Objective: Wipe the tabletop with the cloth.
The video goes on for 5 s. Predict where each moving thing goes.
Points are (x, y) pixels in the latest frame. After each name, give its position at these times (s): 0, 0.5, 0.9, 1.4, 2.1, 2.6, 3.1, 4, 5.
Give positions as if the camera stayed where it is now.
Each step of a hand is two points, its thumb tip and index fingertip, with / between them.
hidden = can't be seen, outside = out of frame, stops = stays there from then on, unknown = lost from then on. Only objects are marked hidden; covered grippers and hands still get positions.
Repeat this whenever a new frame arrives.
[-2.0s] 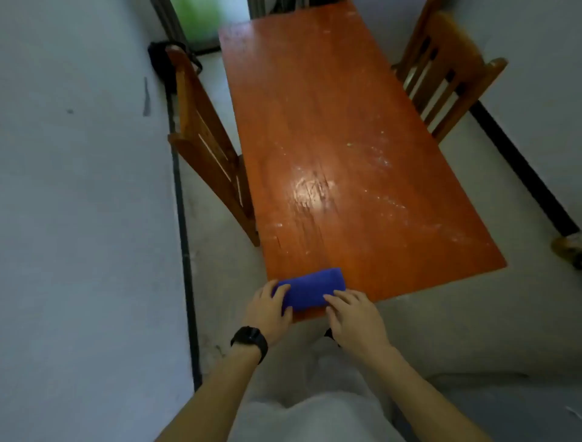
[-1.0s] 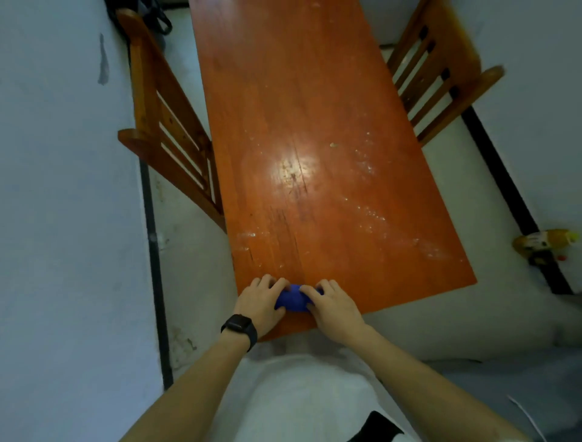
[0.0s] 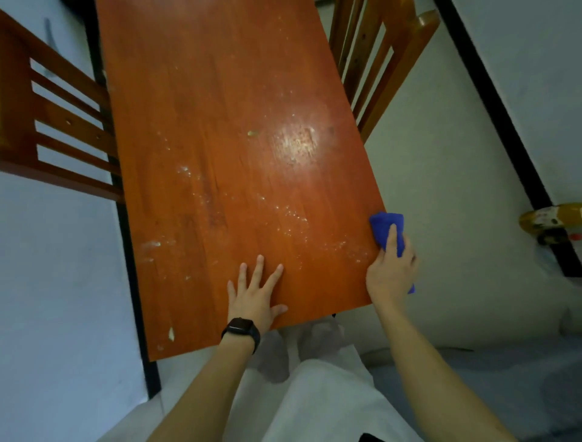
blue cloth: (390, 240) (373, 227) (328, 227) (289, 251) (208, 297) (163, 359) (178, 370) (310, 270) (238, 224)
left hand: (287, 303)/(278, 261) (288, 304)/(277, 263) (209, 330)/(180, 297) (186, 342)/(158, 309) (156, 357)/(132, 322) (134, 366)/(141, 351) (130, 364)/(145, 353) (167, 323)/(157, 292) (199, 302)/(162, 272)
right hand: (383, 253)/(396, 230) (368, 245)/(374, 221) (339, 243)/(331, 221) (296, 269)/(293, 245) (212, 322)/(208, 294) (174, 360)/(154, 349) (189, 368)/(168, 360) (312, 284)/(319, 257) (251, 243)/(242, 215)

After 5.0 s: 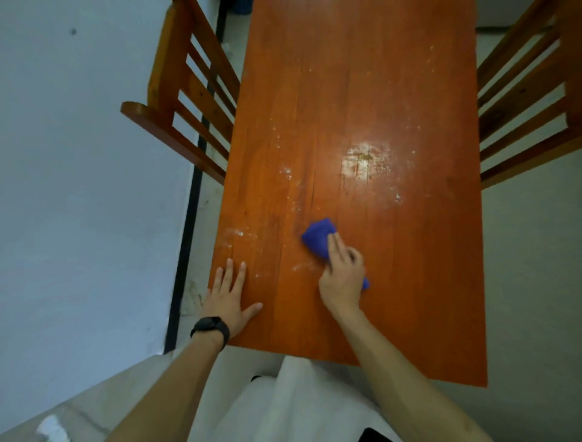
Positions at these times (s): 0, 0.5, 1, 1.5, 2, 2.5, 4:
blue cloth: (325, 242) (364, 202) (365, 199) (231, 200) (261, 261) (290, 298) (308, 307)
left hand: (263, 303)/(239, 262) (241, 325)/(209, 284) (244, 326)/(215, 284) (244, 327)/(216, 284) (243, 325)/(214, 281) (244, 328)/(213, 285) (247, 337)/(242, 273)
right hand: (331, 266)/(332, 235) (364, 221)/(372, 195) (365, 219)/(376, 193) (249, 206)/(229, 185) (269, 247)/(246, 258) (301, 283)/(275, 296) (313, 332)/(317, 299)

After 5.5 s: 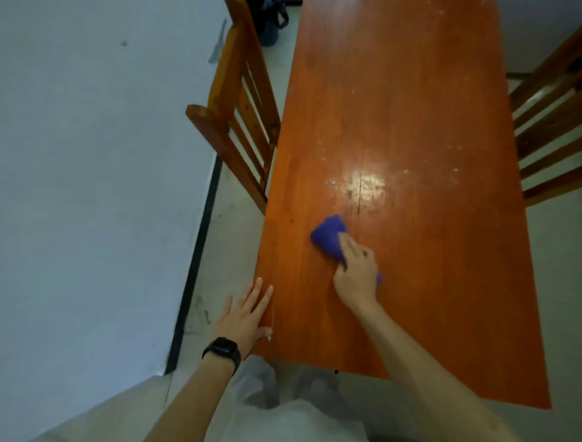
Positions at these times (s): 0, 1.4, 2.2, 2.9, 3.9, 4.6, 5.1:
blue cloth: (334, 241) (283, 312) (346, 329) (400, 326) (516, 228) (473, 150) (473, 183)
left hand: (274, 326)/(270, 282) (248, 380)/(236, 333) (241, 375)/(256, 332) (258, 310)/(268, 287) (366, 140)/(382, 120) (372, 136)/(385, 120) (370, 136)/(385, 121)
right hand: (344, 265)/(345, 234) (313, 316)/(288, 297) (347, 370)/(350, 336) (402, 345)/(412, 317) (496, 229)/(533, 238) (455, 167)/(486, 151) (462, 196)/(491, 186)

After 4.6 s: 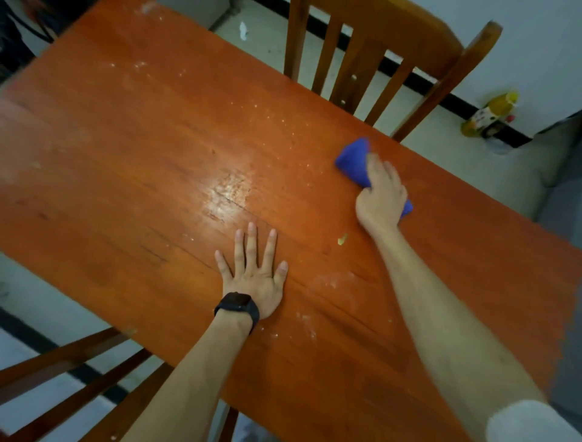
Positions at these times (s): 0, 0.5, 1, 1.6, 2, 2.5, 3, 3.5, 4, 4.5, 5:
blue cloth: (361, 167) (397, 192) (414, 232) (371, 309) (320, 366) (258, 369) outside outside outside (94, 397) (329, 393)
left hand: (283, 259)/(270, 229) (281, 260)/(270, 229) (280, 266)/(267, 235) (280, 265)/(267, 233) (245, 309)/(237, 273) (238, 421)/(217, 373) outside outside outside (86, 385)/(108, 353) (55, 251)/(66, 203)
right hand: (369, 195)/(370, 157) (410, 215)/(410, 181) (433, 257)/(427, 224) (393, 339)/(387, 300) (340, 404)/(327, 357) (285, 378)/(254, 348) outside outside outside (111, 393)/(133, 343) (322, 408)/(346, 403)

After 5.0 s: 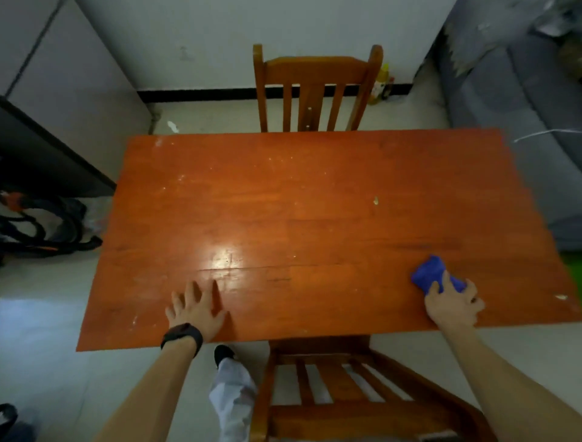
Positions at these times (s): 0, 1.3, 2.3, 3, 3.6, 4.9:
blue cloth: (435, 277) (279, 255) (289, 216) (237, 213) (222, 195) (256, 210)
left hand: (226, 307)/(210, 277) (180, 261)/(192, 237) (203, 247)/(197, 204) (205, 247)/(198, 203) (205, 243)/(195, 210) (202, 239)/(195, 208)
right hand: (438, 284)/(447, 277) (278, 254)/(285, 249) (287, 236)/(294, 218) (253, 216)/(242, 202) (232, 201)/(228, 194) (272, 213)/(264, 201)

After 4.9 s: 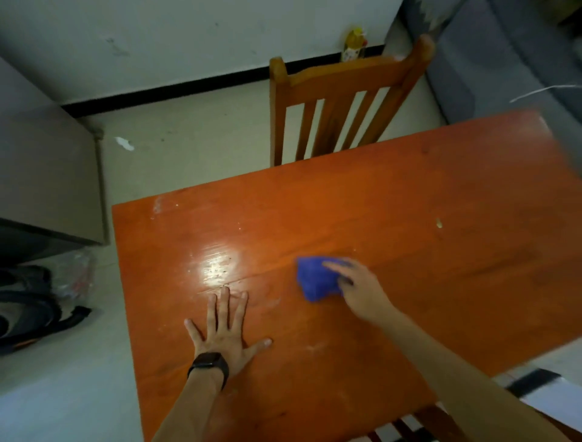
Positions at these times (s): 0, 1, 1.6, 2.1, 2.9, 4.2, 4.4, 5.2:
blue cloth: (320, 276) (226, 388) (235, 427) (316, 414) outside (165, 416) (246, 389) (301, 356)
left hand: (272, 337)/(242, 292) (170, 431)/(176, 376) (173, 430)/(181, 374) outside/(165, 402) outside/(143, 428) (77, 435)/(125, 383) (88, 417)/(137, 374) (117, 311)/(138, 279)
right hand: (343, 276)/(326, 261) (239, 422)/(232, 383) outside/(244, 416) outside/(322, 416) outside outside/(174, 418) (256, 419)/(268, 391) (285, 379)/(305, 363)

